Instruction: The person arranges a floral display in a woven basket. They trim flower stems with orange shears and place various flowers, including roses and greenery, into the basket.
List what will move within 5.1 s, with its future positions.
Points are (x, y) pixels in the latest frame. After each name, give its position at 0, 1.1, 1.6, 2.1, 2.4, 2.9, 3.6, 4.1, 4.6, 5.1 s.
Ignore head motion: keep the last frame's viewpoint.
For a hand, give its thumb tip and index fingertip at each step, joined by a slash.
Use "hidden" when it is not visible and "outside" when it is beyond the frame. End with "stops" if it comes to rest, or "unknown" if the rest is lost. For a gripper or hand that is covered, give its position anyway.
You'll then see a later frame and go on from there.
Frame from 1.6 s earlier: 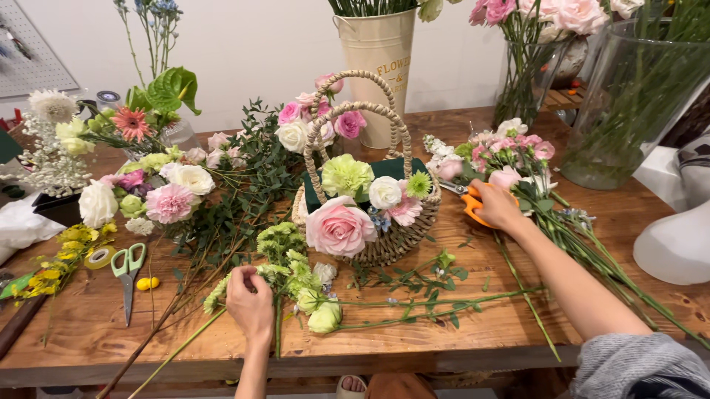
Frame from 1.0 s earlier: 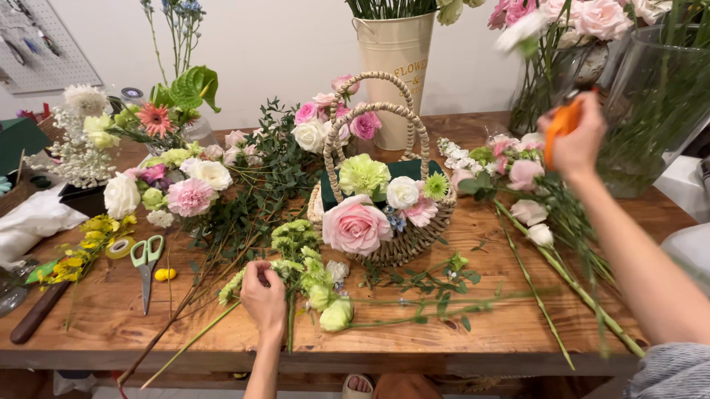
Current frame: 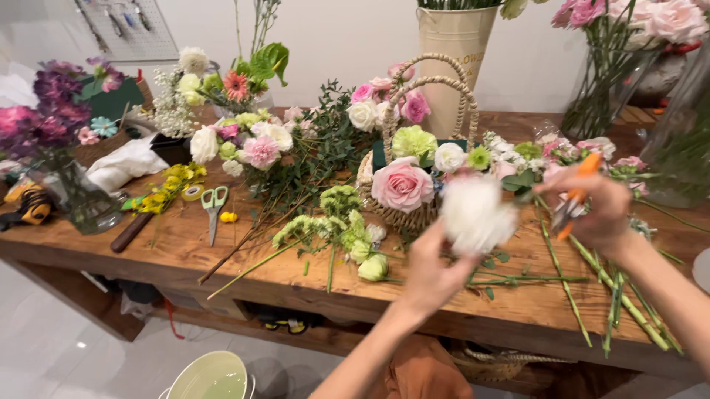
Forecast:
orange-handled shears: (576, 197) (525, 234) (491, 243) (508, 238) (530, 243) (519, 244) (562, 230) (584, 218) (581, 217) (482, 253)
white carnation: (477, 215) (440, 245) (358, 219) (385, 249) (409, 263) (399, 272) (449, 254) (481, 240) (490, 245) (490, 245)
small white pompon chrysanthemum: hidden hidden hidden hidden hidden hidden hidden hidden (219, 88) (409, 205)
left hand: (486, 252)/(479, 224) (463, 258)/(466, 241) (384, 234)/(394, 230) (293, 186)/(300, 162) (231, 159)/(228, 125) (229, 139)/(241, 131) (254, 147)/(255, 138) (253, 146)/(258, 137) (227, 82)/(217, 77) (414, 200)/(415, 173)
right hand: (546, 194)/(554, 190) (527, 245)/(502, 215) (507, 253)/(477, 229) (509, 255)/(493, 231) (535, 268)/(505, 228) (527, 264)/(499, 235) (554, 233)/(544, 220) (580, 227)/(573, 207) (590, 233)/(576, 205) (448, 254)/(460, 237)

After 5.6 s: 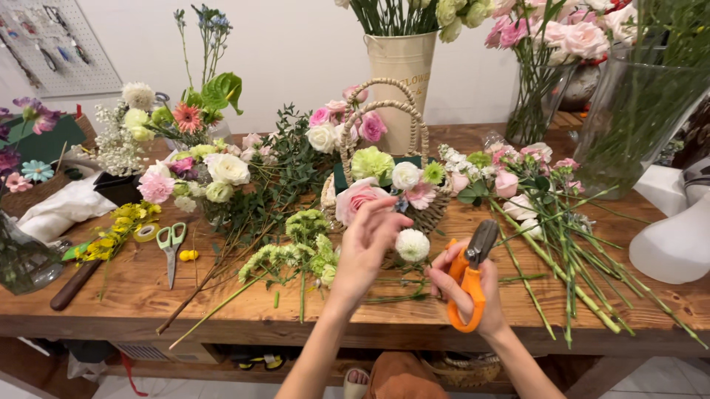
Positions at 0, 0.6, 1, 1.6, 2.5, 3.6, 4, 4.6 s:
orange-handled shears: (469, 279) (452, 274) (450, 314) (412, 292) (396, 264) stops
small white pompon chrysanthemum: (412, 245) (361, 208) (372, 179) (421, 204) (425, 137) (413, 147) (416, 142) (418, 198)
left hand: (400, 226)/(400, 204) (385, 236)/(384, 225) (393, 210)/(396, 207) (428, 230)/(425, 244) (440, 302)/(447, 297) (431, 305)/(437, 304) (424, 283)/(431, 281) (409, 238)/(406, 228)
right hand: (434, 273)/(447, 267) (420, 274)/(423, 267) (437, 349)/(437, 311) (410, 303)/(403, 279) (439, 162)/(436, 163) (443, 176)/(423, 164) (443, 174)/(428, 162) (412, 239)/(406, 232)

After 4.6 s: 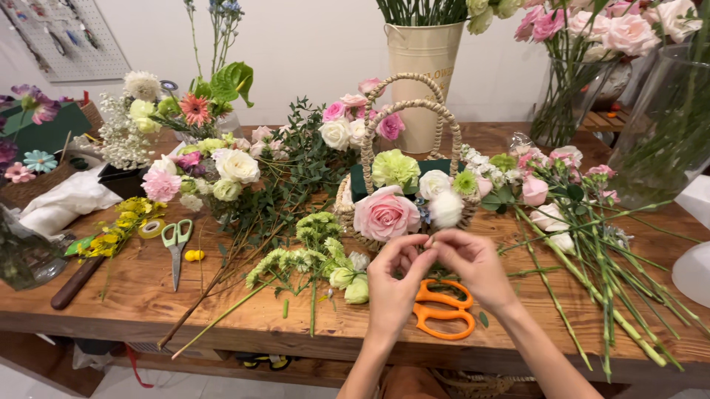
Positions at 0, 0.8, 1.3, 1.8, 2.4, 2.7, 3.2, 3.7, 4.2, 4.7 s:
orange-handled shears: (437, 309) (437, 309) (437, 309) (437, 309) (437, 309) (437, 309) (437, 309) (422, 312) (456, 333) (546, 322)
small white pompon chrysanthemum: (445, 209) (337, 152) (340, 161) (340, 166) (347, 169) (303, 168) (315, 176) (291, 220) (207, 244) (242, 246)
left hand: (435, 256)/(432, 244) (359, 162)/(359, 165) (361, 169)/(361, 166) (360, 171)/(359, 170) (363, 175)/(361, 168) (332, 177)/(330, 176) (341, 183)/(341, 185) (298, 246)/(296, 244) (206, 274)/(212, 270) (226, 264)/(224, 264)
right hand: (435, 253)/(428, 245) (426, 315)/(420, 317) (424, 315)/(419, 317) (425, 315)/(419, 317) (424, 316)/(417, 317) (424, 315)/(417, 316) (424, 315)/(417, 316) (440, 328)/(431, 297) (485, 324)/(469, 295) (554, 317)/(533, 286)

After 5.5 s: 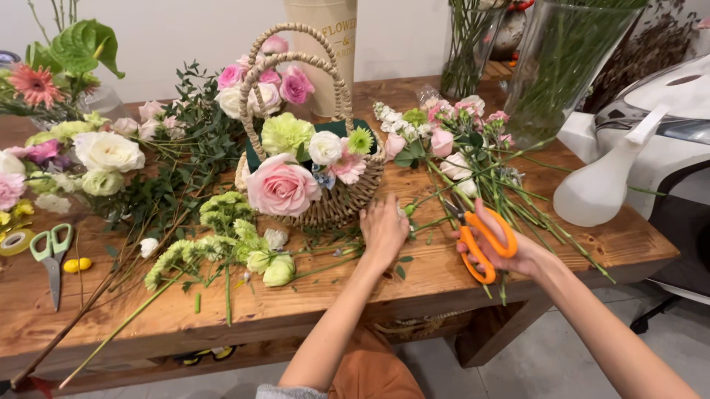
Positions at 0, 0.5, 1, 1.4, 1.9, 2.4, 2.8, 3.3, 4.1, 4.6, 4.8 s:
orange-handled shears: (479, 233) (473, 222) (451, 242) (446, 260) (425, 247) stops
white carnation: (402, 214) (393, 206) (394, 204) (424, 208) (430, 215) (436, 125) (399, 123) (408, 125) (407, 144) (411, 135) (412, 134)
left hand: (406, 222)/(399, 204) (398, 223)/(393, 203) (390, 222)/(396, 199) (418, 233)/(432, 202) (434, 217)/(433, 198) (411, 235)/(369, 194) (379, 255)/(374, 234) (336, 254)/(338, 242) (309, 259)/(309, 248) stops
right hand: (481, 202)/(457, 242) (469, 191)/(454, 230) (446, 251)/(453, 224) (432, 245)/(431, 225) (425, 229)/(430, 230) (411, 147)/(418, 121) (385, 140)/(391, 119) (390, 139)/(394, 119) (396, 150)/(392, 137) (395, 143)/(395, 130) (385, 152)/(402, 116)

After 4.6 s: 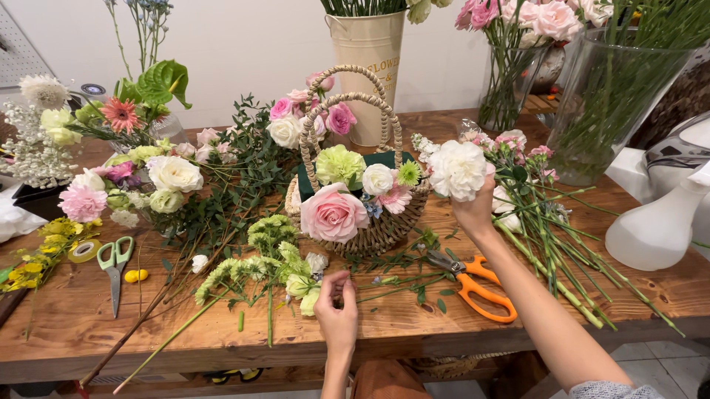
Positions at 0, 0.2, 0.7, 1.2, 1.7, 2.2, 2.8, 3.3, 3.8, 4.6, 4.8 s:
white carnation: (458, 170) (459, 169) (450, 174) (448, 172) (450, 171) (452, 169) (450, 171) (451, 171) (450, 173) (443, 182) (441, 182)
right hand: (441, 176)/(442, 164) (431, 185)/(450, 150) (432, 185)/(439, 163) (428, 184)/(436, 164) (427, 189)/(449, 157) (434, 179)/(460, 156) (432, 183)/(440, 164) (464, 173)/(449, 149) (426, 187)/(442, 161) (426, 192)/(430, 173) (424, 191)/(430, 173)

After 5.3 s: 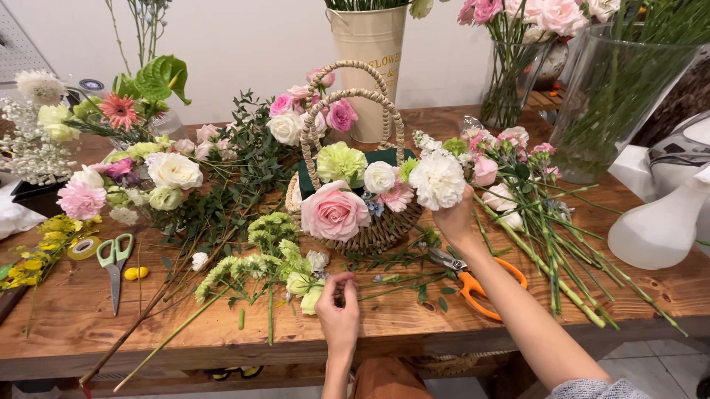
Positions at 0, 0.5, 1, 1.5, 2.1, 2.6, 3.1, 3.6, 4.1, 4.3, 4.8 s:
right hand: (422, 186)/(423, 173) (419, 185)/(420, 168) (429, 189)/(423, 186) (425, 189)/(425, 195) (424, 187)/(418, 181) (416, 191)/(418, 181) (417, 194)/(423, 170) (413, 193)/(416, 164) (410, 197)/(427, 160) (412, 201)/(425, 165) (410, 192)/(422, 156)

